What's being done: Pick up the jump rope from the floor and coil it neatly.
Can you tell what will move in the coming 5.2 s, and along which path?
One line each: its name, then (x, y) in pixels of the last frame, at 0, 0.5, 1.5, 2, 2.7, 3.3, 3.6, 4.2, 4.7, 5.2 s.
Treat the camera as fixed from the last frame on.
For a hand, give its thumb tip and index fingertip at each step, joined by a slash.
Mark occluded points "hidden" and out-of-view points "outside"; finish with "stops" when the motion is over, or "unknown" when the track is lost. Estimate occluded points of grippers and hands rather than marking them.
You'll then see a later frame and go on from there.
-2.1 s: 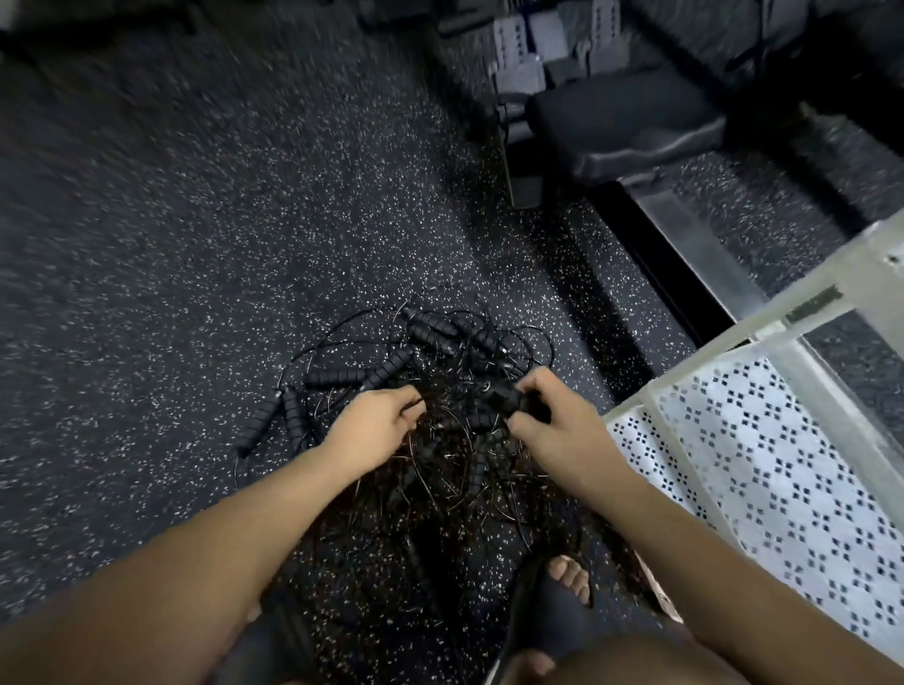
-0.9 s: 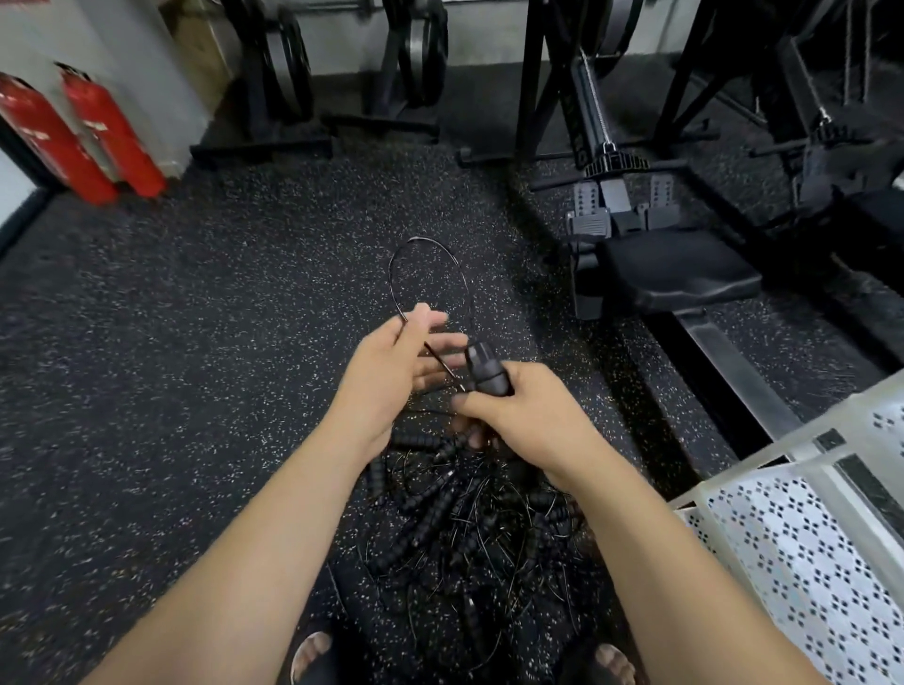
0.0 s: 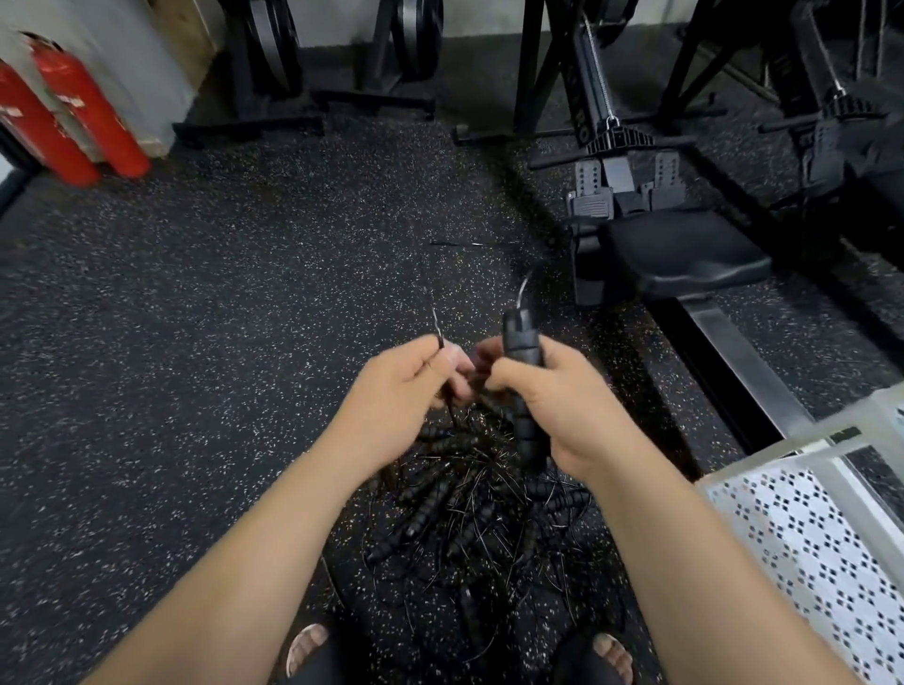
black jump rope with foam handles: (523, 353) (442, 397) (580, 355) (479, 395) (460, 411) (581, 354) (575, 360) (589, 352) (512, 377) (488, 371)
left hand: (450, 351)/(470, 375) (317, 281)/(355, 295) (498, 445)/(515, 453) (438, 348)/(458, 356) (362, 317)/(380, 331) (487, 438)/(517, 443) (511, 425)/(493, 399) (515, 458)/(522, 462) (462, 364)/(476, 356) (435, 339)/(445, 328)
right hand: (489, 384)/(481, 356) (421, 432)/(446, 428) (554, 306)/(563, 302) (467, 445)/(445, 422) (438, 465)/(438, 450) (540, 317)/(556, 304) (533, 324)/(549, 313) (561, 307)/(573, 295) (495, 424)/(484, 401) (448, 395)/(450, 391)

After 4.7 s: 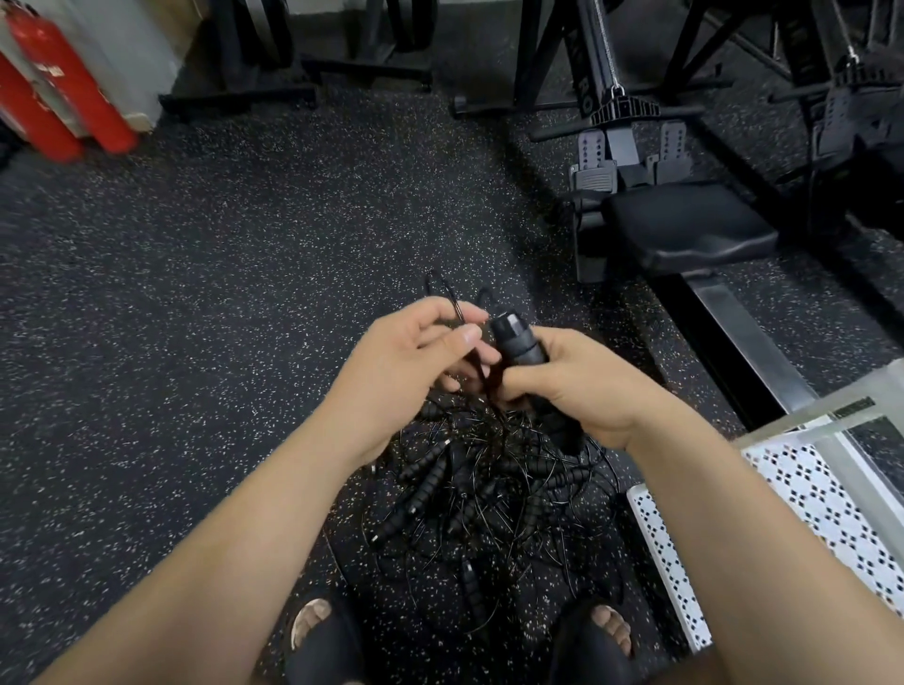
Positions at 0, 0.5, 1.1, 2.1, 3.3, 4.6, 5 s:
black jump rope with foam handles: (518, 349) (494, 342) (533, 323) (553, 320) (542, 322) (509, 329) (505, 324)
left hand: (467, 335)/(481, 326) (439, 309)/(449, 297) (515, 374)/(488, 363) (488, 368)/(501, 338) (495, 379)/(481, 391) (457, 377)/(459, 384) (472, 387)/(463, 388)
right hand: (500, 397)/(490, 374) (453, 367)/(455, 363) (482, 337)/(501, 327) (499, 324)/(518, 318) (488, 332)/(512, 327) (473, 350)/(483, 344) (478, 349)/(484, 350)

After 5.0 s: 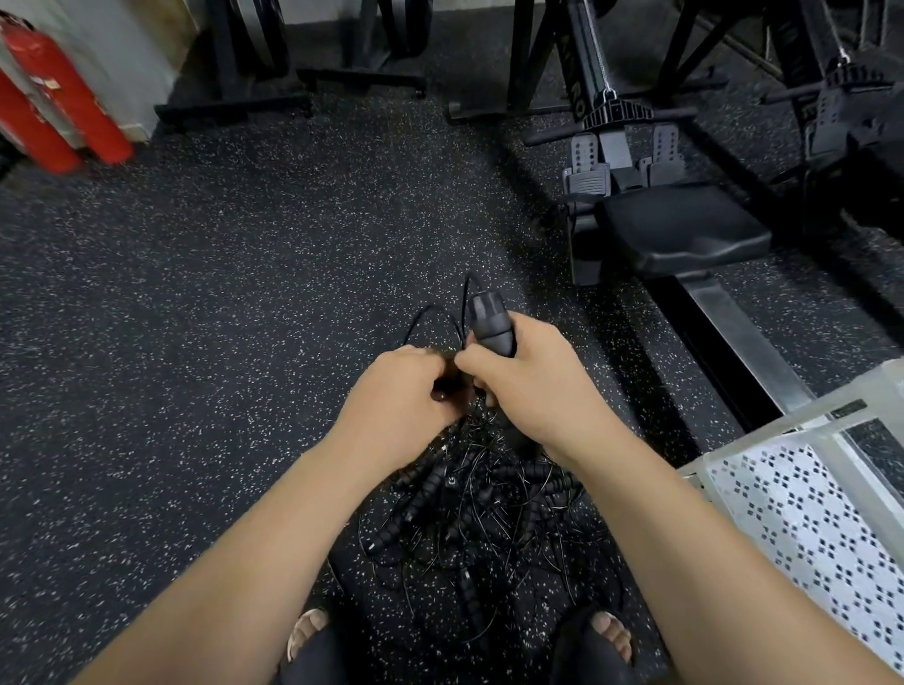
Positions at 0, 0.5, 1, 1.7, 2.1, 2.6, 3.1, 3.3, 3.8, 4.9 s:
black jump rope with foam handles: (493, 331) (550, 337) (496, 340) (503, 318) (568, 328) (487, 348) (471, 353) (521, 326) (572, 338) (549, 351)
left hand: (461, 394)/(453, 395) (429, 386)/(443, 393) (448, 384)/(446, 392) (449, 397)/(452, 407) (449, 396)/(455, 404) (444, 325)/(440, 331) (407, 296)/(418, 307) (443, 351)/(460, 344) (490, 415)/(483, 418) (469, 411)/(461, 400)
right hand: (465, 356)/(472, 357) (518, 291)/(532, 282) (457, 365)/(468, 361) (472, 344)/(478, 346) (544, 277)/(557, 280) (457, 384)/(453, 369) (434, 387)/(443, 373) (473, 354)/(485, 338) (536, 287)/(556, 275) (503, 307)/(522, 307)

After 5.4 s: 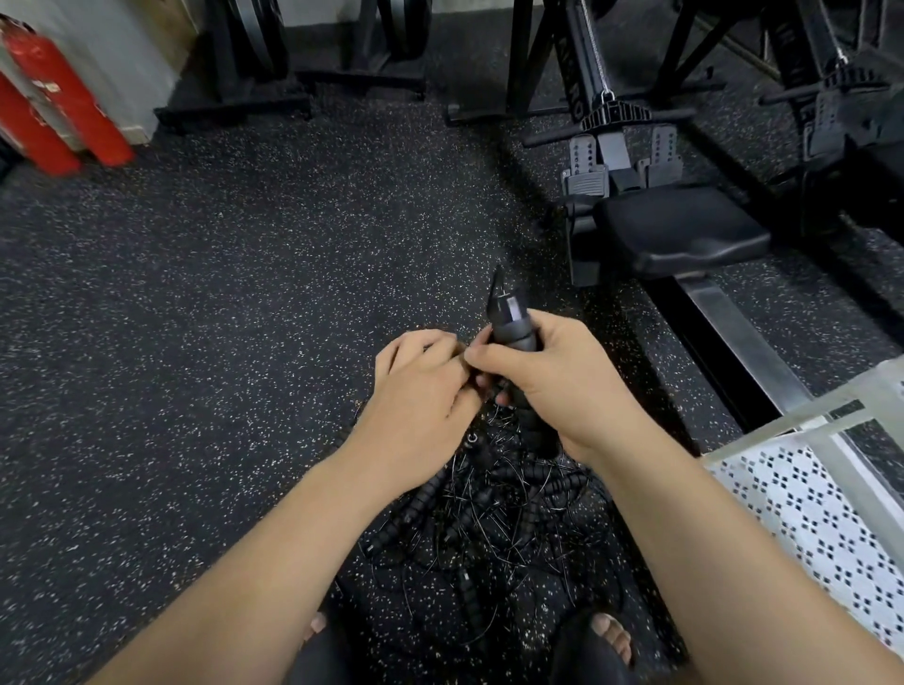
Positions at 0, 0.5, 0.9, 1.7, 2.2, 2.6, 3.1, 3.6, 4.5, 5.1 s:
black jump rope with foam handles: (514, 336) (548, 318) (562, 315) (575, 340) (585, 338) (595, 335) (600, 334) (543, 374) (470, 423) (479, 379)
left hand: (469, 381)/(476, 395) (450, 392)/(443, 400) (379, 372)/(385, 384) (319, 435)/(348, 438) (377, 415)/(358, 429) (378, 352)/(362, 380) (398, 351)/(393, 414) (442, 326)/(456, 403) (425, 315)/(430, 376) (433, 322)/(415, 346)
right hand: (475, 355)/(481, 353) (498, 319)/(513, 318) (516, 317)/(530, 316) (538, 288)/(553, 292) (561, 272)/(576, 277) (576, 263)/(597, 266) (585, 260)/(606, 265) (509, 311)/(520, 309) (446, 382)/(445, 390) (478, 329)/(479, 340)

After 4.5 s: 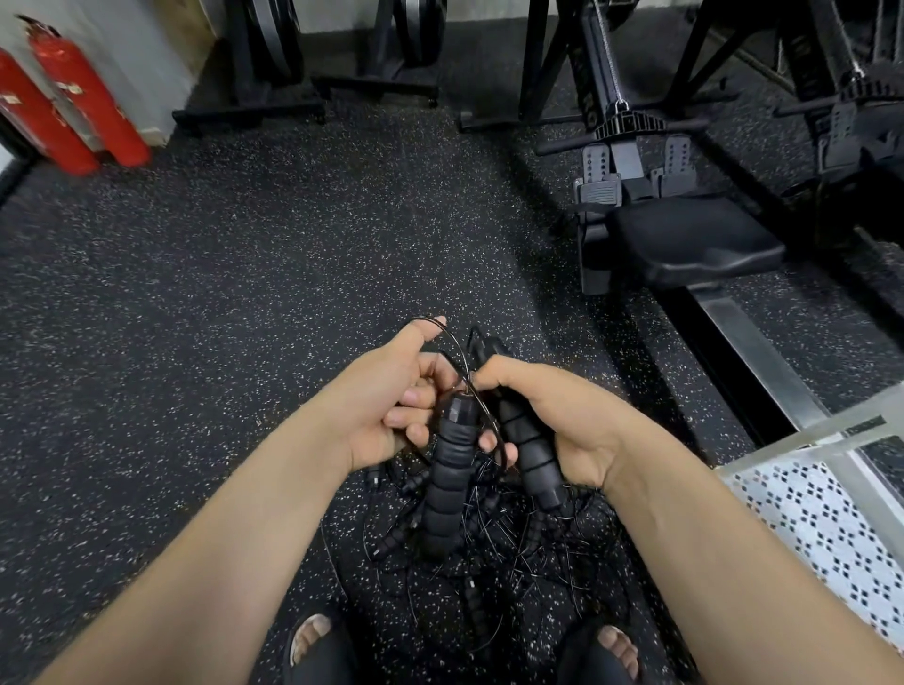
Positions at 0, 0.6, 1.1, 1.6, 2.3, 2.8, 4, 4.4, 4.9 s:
black jump rope with foam handles: (487, 431) (497, 386) (532, 351) (524, 384) (471, 398) (475, 355) (461, 333) (469, 368) (449, 334)
left hand: (444, 322)/(448, 382) (452, 329)/(434, 352) (492, 372)/(447, 370) (405, 273)/(378, 274) (462, 319)/(473, 317) (436, 299)/(442, 275) (414, 289)/(416, 267) (373, 249)/(409, 267) (417, 306)/(441, 333)
right hand: (465, 389)/(463, 397) (497, 337)/(497, 347) (539, 311)/(541, 314) (516, 333)/(526, 347) (453, 342)/(454, 350) (488, 313)/(483, 294) (440, 352)/(461, 275) (471, 413)/(464, 376) (453, 425)/(425, 338)

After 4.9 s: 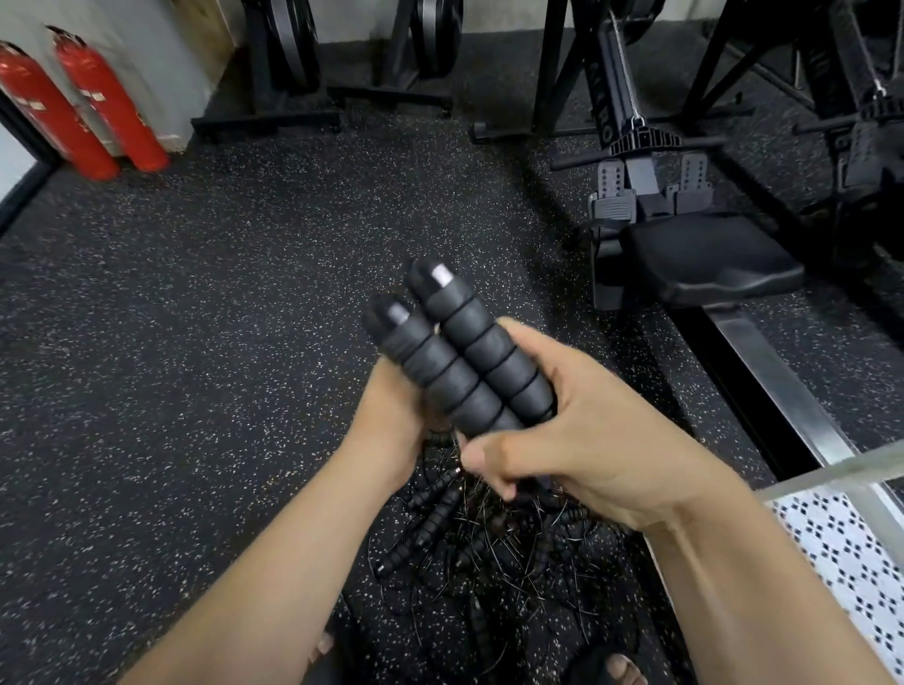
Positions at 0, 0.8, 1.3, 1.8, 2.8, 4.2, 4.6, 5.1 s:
black jump rope with foam handles: (466, 364) (547, 323) (448, 503) (539, 332) (504, 335) (523, 320) (511, 411) (466, 455)
left hand: (434, 333)/(456, 360) (496, 395)/(480, 440) (463, 368)/(436, 392) (490, 359)/(484, 403) (450, 332)/(457, 370) (470, 346)/(464, 396) (490, 379)/(463, 402) (488, 377)/(470, 413)
right hand: (470, 463)/(444, 372) (530, 385)/(548, 324) (510, 570)/(453, 518) (520, 403)/(511, 369) (494, 417)/(470, 354) (495, 372)/(507, 345) (517, 466)/(527, 418) (516, 532)/(461, 457)

